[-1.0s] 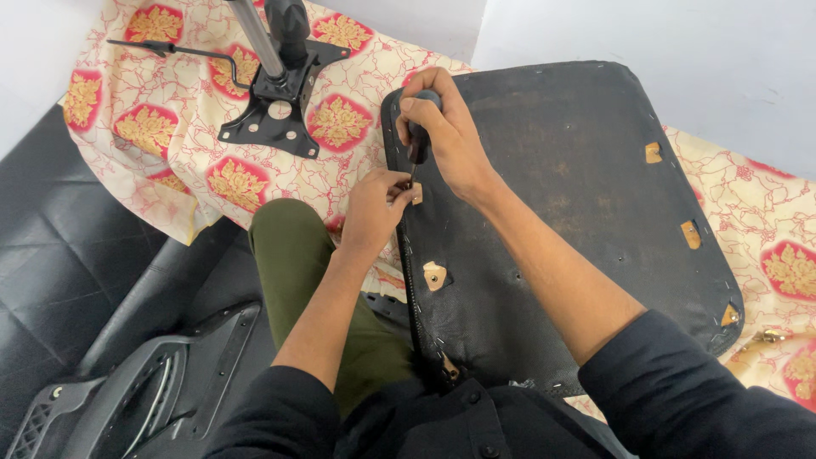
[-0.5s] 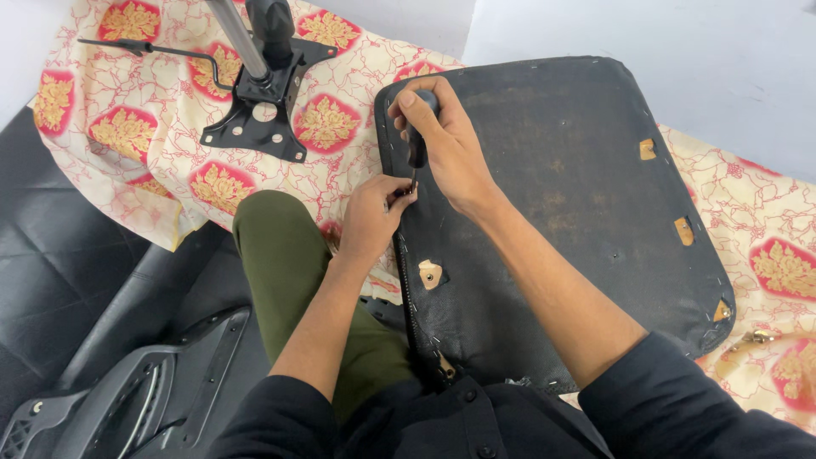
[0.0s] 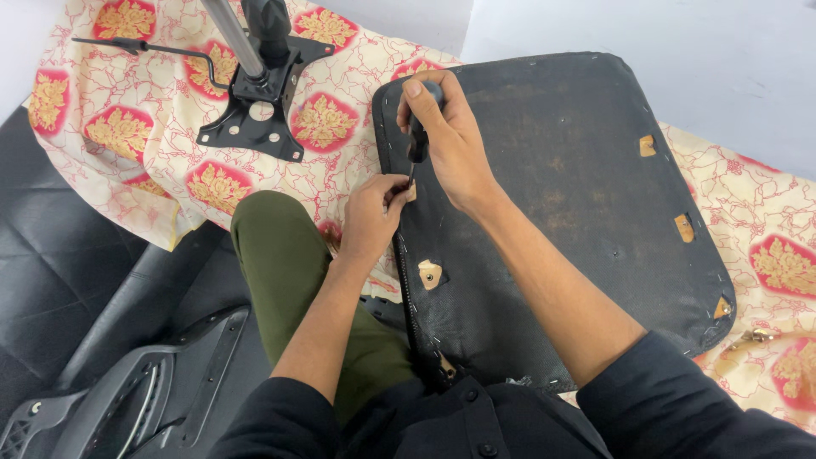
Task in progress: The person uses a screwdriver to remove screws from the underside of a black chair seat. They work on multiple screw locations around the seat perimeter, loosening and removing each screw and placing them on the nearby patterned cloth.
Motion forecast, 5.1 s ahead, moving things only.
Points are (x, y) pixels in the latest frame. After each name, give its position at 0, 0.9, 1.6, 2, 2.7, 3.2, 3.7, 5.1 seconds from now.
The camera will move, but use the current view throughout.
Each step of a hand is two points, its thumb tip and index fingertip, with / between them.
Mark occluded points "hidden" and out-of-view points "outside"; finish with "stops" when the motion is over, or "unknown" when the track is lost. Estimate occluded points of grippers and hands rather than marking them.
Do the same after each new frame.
black-handled screwdriver: (420, 131) (419, 146) (409, 141) (397, 138) (404, 117) (423, 131) (463, 157) (476, 171)
black chair seat: (553, 219) (553, 219) (553, 219) (553, 219) (519, 181) (520, 193) (561, 218) (558, 186)
left hand: (411, 192)/(408, 181) (410, 197)/(404, 180) (409, 197)/(402, 182) (409, 196)/(401, 180) (403, 190)/(392, 167) (430, 209)/(401, 201) (464, 245)/(456, 242) (464, 240)/(468, 234)
right hand: (414, 89)/(404, 92) (410, 106)/(426, 113) (402, 104)/(409, 110) (400, 104)/(385, 115) (416, 85)/(398, 100) (427, 106)/(425, 119) (478, 128)/(467, 141) (497, 150)/(492, 148)

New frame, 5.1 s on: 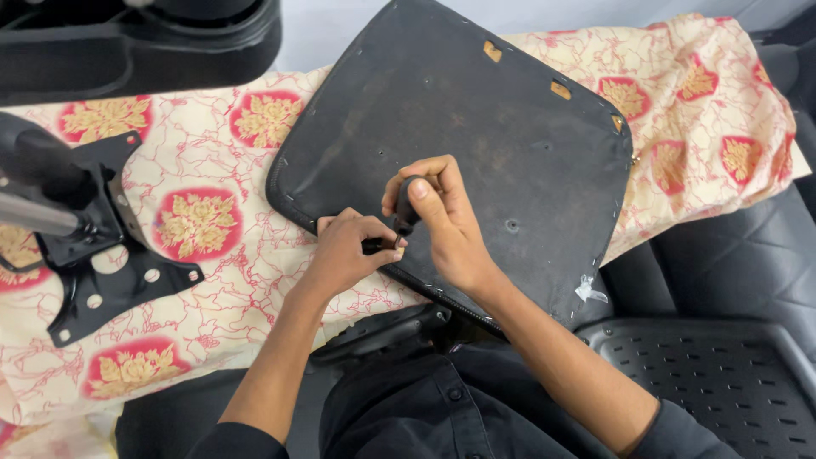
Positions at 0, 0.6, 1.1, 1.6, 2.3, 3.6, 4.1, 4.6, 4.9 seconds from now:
left hand: (402, 256)/(399, 248) (406, 263)/(394, 247) (405, 270)/(389, 238) (402, 242)/(398, 218) (413, 237)/(405, 204) (418, 235)/(405, 211) (418, 234)/(409, 205) (417, 233)/(413, 204) (420, 237)/(415, 201)
right hand: (418, 181)/(404, 177) (418, 189)/(399, 184) (408, 204)/(397, 192) (405, 211)/(387, 194) (406, 212)/(398, 190) (418, 206)/(409, 190) (431, 197)/(421, 181) (432, 194)/(425, 177) (422, 194)/(419, 172)

